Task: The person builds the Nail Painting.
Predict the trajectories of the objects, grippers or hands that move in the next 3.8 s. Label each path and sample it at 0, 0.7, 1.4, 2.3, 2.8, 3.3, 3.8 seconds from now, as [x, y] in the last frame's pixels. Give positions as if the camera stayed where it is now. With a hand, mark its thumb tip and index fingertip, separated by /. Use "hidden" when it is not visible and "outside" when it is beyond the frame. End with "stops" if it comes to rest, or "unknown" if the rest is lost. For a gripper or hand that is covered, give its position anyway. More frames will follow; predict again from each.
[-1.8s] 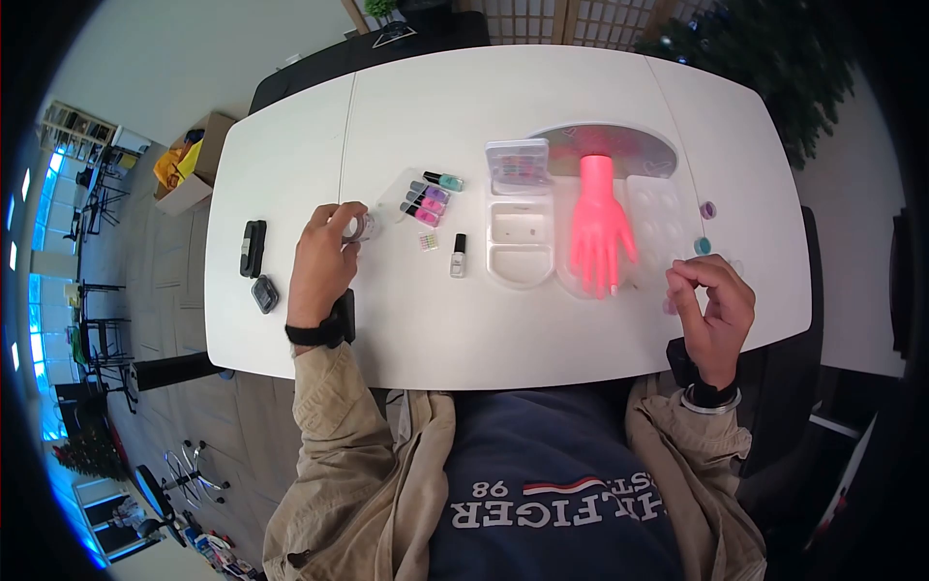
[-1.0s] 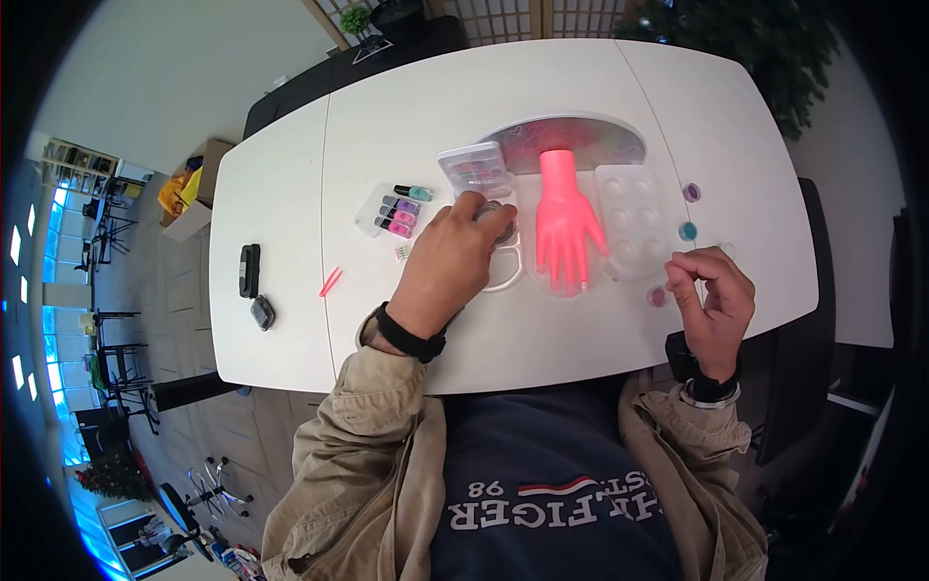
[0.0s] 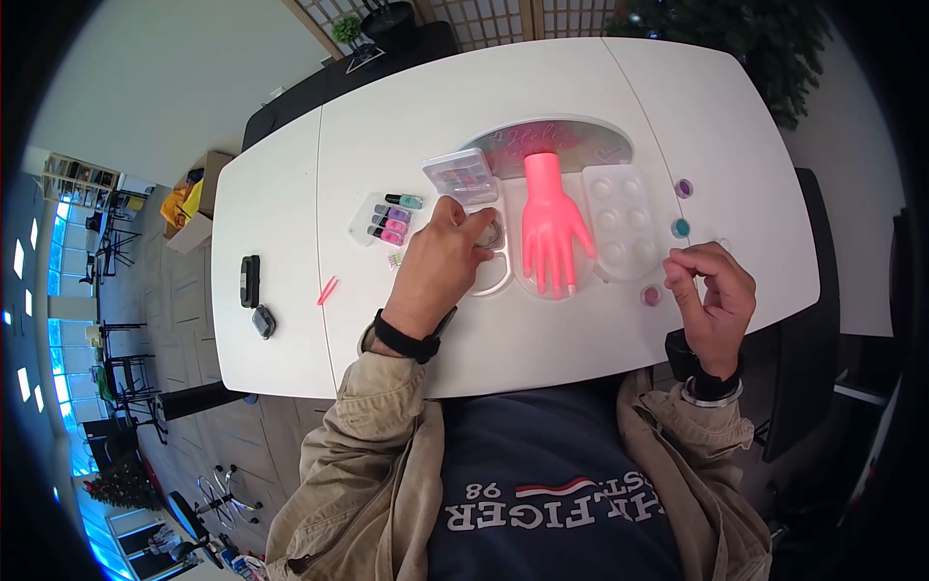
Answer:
small nail gem sheet: [395, 260] [395, 260] [395, 260] [395, 260] [388, 262] [442, 221] hidden
left hand: [487, 253]/[489, 216] [488, 256]/[474, 217] [484, 239]/[496, 222] [385, 261]/[377, 252] [391, 263]/[382, 254] [439, 221]/[429, 221] [447, 234]/[441, 230]

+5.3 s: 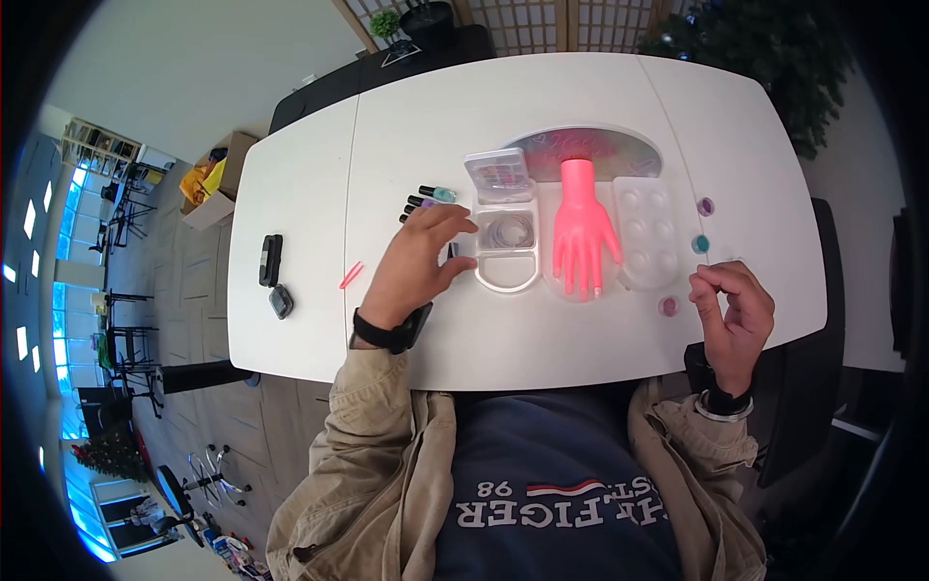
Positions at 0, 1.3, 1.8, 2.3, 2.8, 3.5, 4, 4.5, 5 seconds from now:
purple glitter jar: [705, 206] [705, 206] [705, 206] [705, 206] [705, 206] [709, 205] [647, 198] [639, 208] [631, 196]
left hand: [471, 263]/[471, 229] [482, 257]/[485, 228] [361, 258]/[358, 247] [341, 273]/[329, 253] [336, 275]/[327, 262] [353, 270]/[347, 257] [371, 268]/[365, 260] [372, 269]/[365, 259] [362, 270]/[359, 263]
right hand: [694, 282]/[700, 271] [744, 275]/[753, 262] [753, 266]/[762, 250] [723, 245]/[732, 226] [708, 206]/[712, 190] [704, 209]/[707, 194] [650, 213]/[647, 182] [645, 219]/[640, 182] [631, 201]/[637, 199]

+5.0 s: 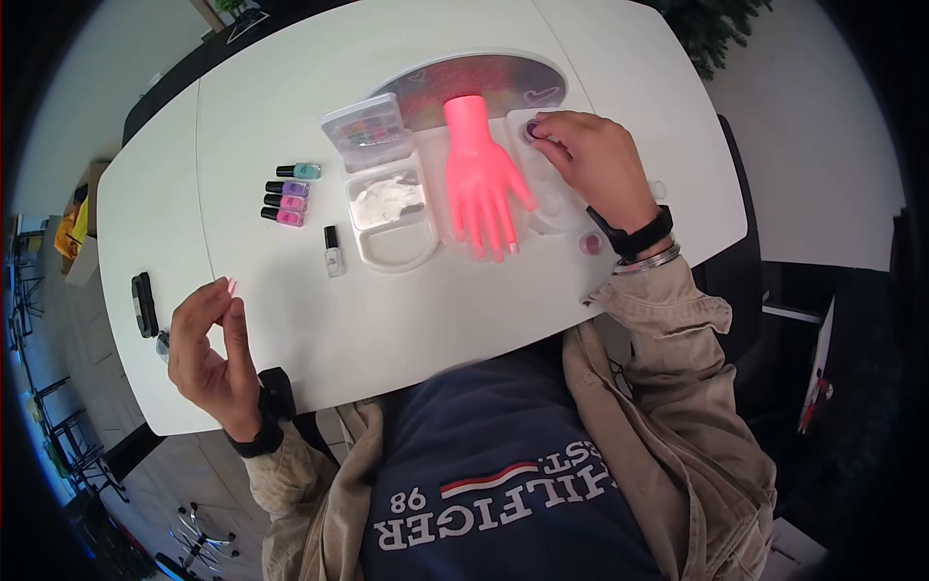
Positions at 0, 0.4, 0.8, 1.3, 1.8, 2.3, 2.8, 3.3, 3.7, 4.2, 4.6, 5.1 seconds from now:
green glitter jar: [651, 212] [651, 212] [651, 212] [654, 210] [631, 183] [549, 165] stops
teal glitter jar: [612, 172] [612, 172] [612, 172] [612, 172] [612, 172] [612, 172] [612, 172] [612, 172] [611, 163] [576, 161] stops
left hand: [230, 301]/[224, 293] [235, 301]/[231, 292] [244, 299]/[238, 289] [243, 307]/[239, 301] [250, 308]/[246, 300] [257, 303]/[254, 297] [277, 300]/[274, 292] [275, 302]/[273, 298] [284, 303]/[281, 298] stops
right hand: [537, 137]/[543, 133] [546, 150]/[544, 136] [674, 195]/[684, 183] [643, 218]/[657, 205] [622, 191]/[621, 170] [549, 183]/[558, 166] [559, 187]/[560, 162] [615, 183]/[615, 164] [612, 174]/[616, 158] [579, 176]/[581, 159] [586, 192]/[585, 162] [591, 251]/[605, 206]

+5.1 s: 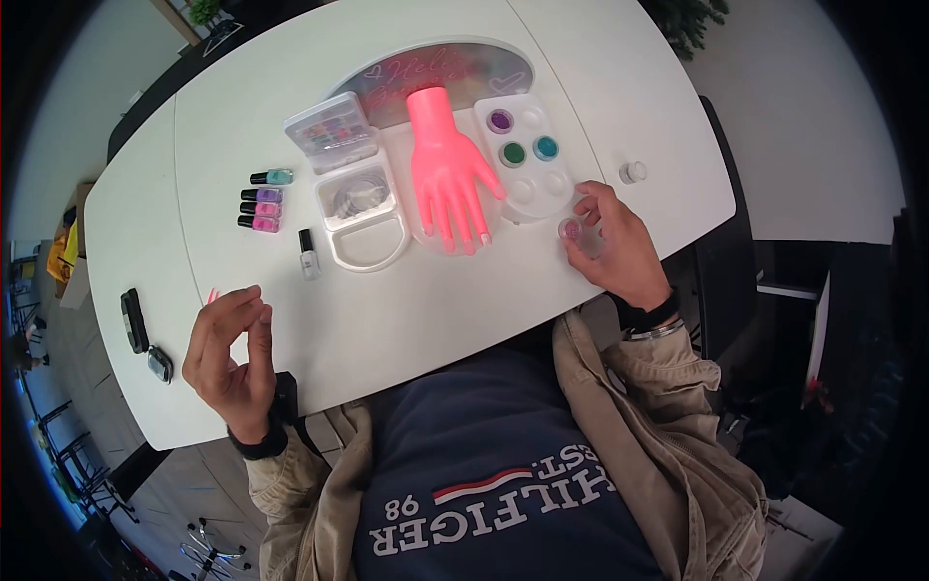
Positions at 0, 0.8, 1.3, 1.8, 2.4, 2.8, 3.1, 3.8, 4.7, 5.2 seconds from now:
pink glitter jar: [570, 229] [564, 243] [531, 300] [531, 303] [556, 216] [542, 113] [534, 117] stops
silver glitter jar: [627, 173] [627, 173] [627, 173] [627, 173] [627, 173] [627, 173] [627, 173] [627, 173] [587, 180] [528, 193]
white glitter jar: [636, 170] [636, 170] [636, 170] [636, 170] [636, 170] [636, 170] [636, 170] [636, 170] [609, 200] [584, 191]
right hand: [571, 237]/[582, 190] [584, 253]/[560, 236] [560, 306]/[531, 277] [547, 313]/[524, 300] [555, 231]/[559, 205] [538, 122]/[545, 102] [533, 125]/[537, 115] [645, 159]/[651, 143] [585, 198]/[579, 161] [535, 206]/[524, 185]

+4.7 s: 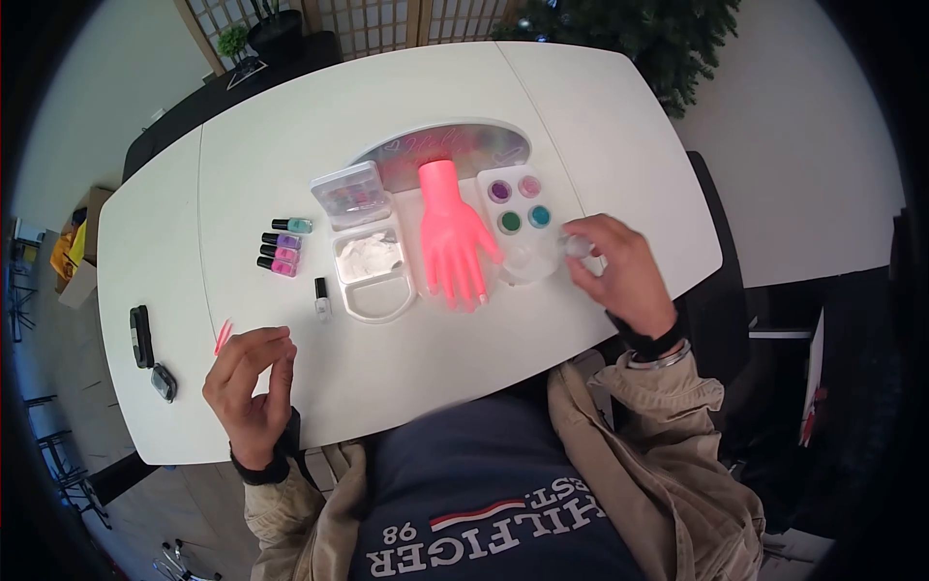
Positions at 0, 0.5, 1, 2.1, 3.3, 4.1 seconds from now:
silver glitter jar: [575, 245] [522, 257] stops
white glitter jar: [594, 263] [572, 255] [550, 247] stops
pink tweezers: [222, 337] [222, 337] [222, 337] [222, 337] [223, 336] [272, 271]
left hand: [283, 351]/[283, 346] [275, 350]/[272, 346] [270, 351]/[268, 349] [182, 354]/[173, 348] [214, 343]/[201, 331] [265, 290]/[272, 276]
right hand: [573, 261]/[568, 229] [529, 269]/[519, 250] [553, 264]/[550, 233] [578, 263]/[582, 250] [613, 307]/[619, 305] [612, 314]/[619, 310]

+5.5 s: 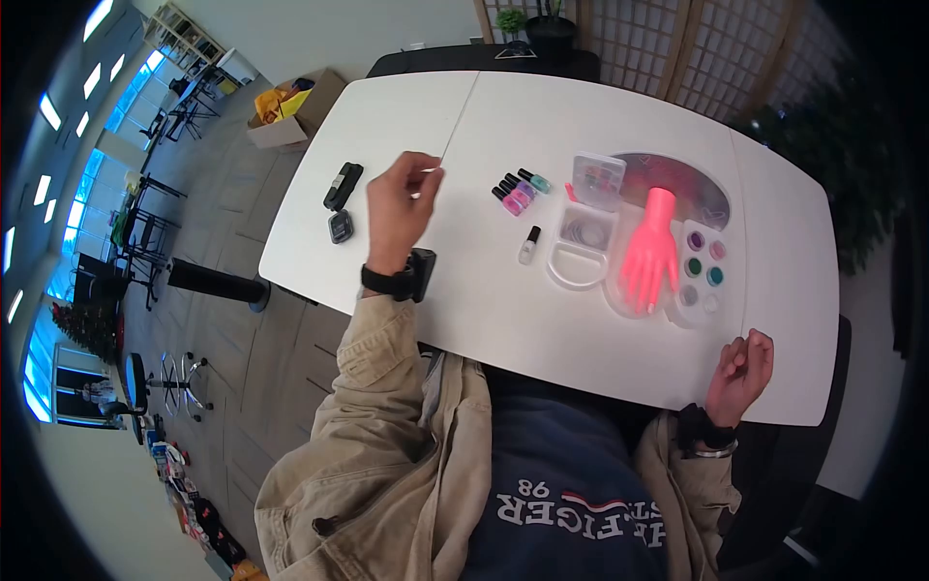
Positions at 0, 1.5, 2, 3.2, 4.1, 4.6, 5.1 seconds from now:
hot pink nail polish bottle: [507, 200] [507, 200] [511, 201] [560, 246] stops
light pink nail polish bottle: [515, 193] [515, 193] [515, 193] [515, 193] [515, 193] [514, 195] [598, 248]
left hand: [438, 171]/[433, 164] [526, 210]/[509, 179] [522, 216]/[505, 177] [564, 256]/[575, 237] [503, 198]/[503, 180] [498, 198]/[500, 185] [592, 247]/[604, 230]
right hand: [756, 337]/[750, 334] [733, 339]/[726, 343] stops

